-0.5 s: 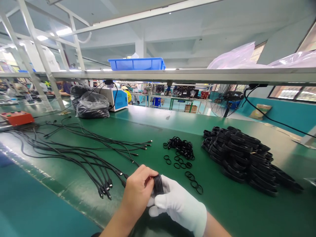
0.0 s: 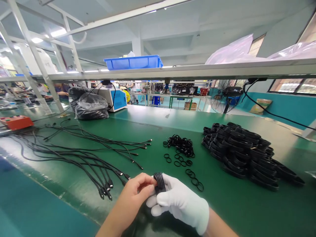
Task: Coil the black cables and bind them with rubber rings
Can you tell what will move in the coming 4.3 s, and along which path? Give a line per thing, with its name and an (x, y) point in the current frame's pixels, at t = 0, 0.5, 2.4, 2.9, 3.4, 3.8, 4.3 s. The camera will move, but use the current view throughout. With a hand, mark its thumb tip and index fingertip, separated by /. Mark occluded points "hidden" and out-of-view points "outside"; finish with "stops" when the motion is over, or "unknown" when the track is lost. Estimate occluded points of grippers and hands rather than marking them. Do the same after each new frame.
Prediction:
coiled black cable: (159, 182) (160, 181) (286, 153) hidden hidden hidden hidden
right hand: (157, 201)/(151, 184) (159, 198)/(151, 187) (286, 153)/(292, 153) (284, 146)/(288, 147) (229, 130)/(228, 124) (154, 187)/(152, 176) (155, 189)/(152, 178)

